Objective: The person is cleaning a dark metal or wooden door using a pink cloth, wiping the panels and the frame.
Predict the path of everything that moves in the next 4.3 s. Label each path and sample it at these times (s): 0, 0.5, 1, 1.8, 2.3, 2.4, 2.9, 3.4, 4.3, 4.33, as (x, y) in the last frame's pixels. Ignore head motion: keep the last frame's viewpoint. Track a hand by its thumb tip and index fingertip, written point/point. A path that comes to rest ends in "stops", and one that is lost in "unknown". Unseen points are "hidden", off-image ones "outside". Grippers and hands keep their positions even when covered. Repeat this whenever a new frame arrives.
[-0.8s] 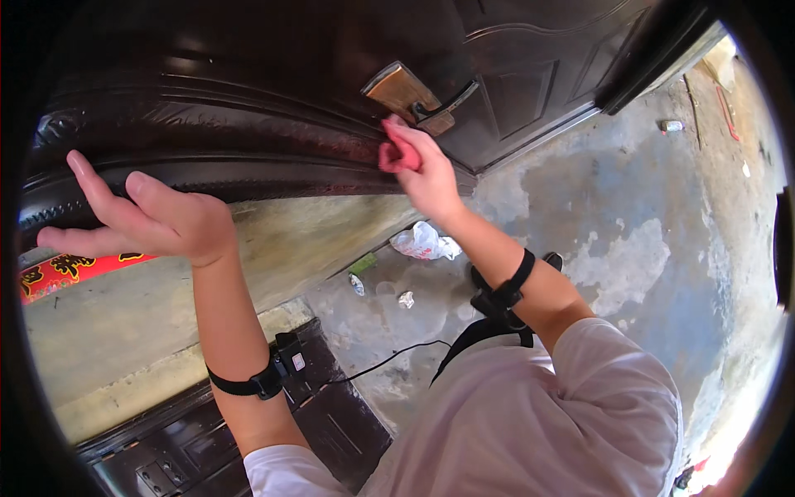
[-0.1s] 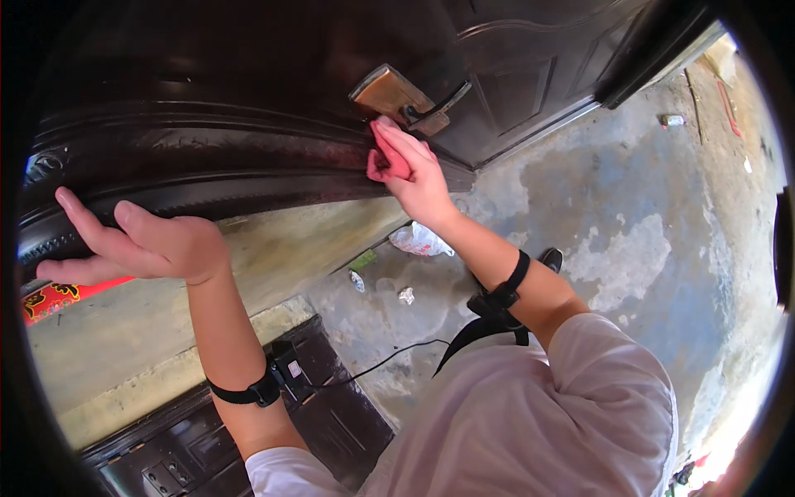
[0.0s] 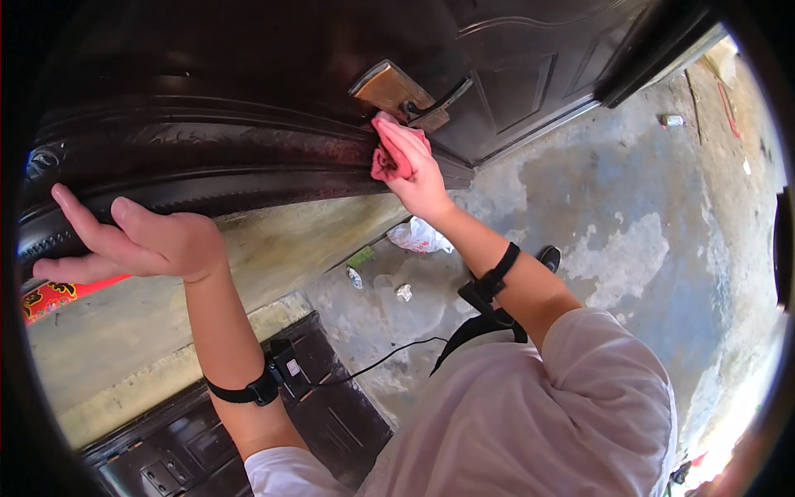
pink cloth: (395, 152) (379, 146) (372, 142) (350, 165) (319, 175) (360, 178) (326, 172) (223, 105) (386, 128) (376, 126)
left hand: (111, 200)/(63, 172) (120, 191)/(74, 161) (126, 182)/(82, 149) (139, 160)/(91, 119) (139, 159)/(95, 119) (141, 152)/(98, 108) (142, 145)/(75, 125) unknown
right hand: (392, 173)/(383, 127) (376, 170)/(362, 118) (376, 162)/(361, 111) (351, 193)/(314, 157) (333, 188)/(299, 145) (363, 188)/(337, 154) (359, 175)/(281, 159) (254, 167)/(220, 171) (383, 173)/(359, 175) (380, 172)/(355, 175)

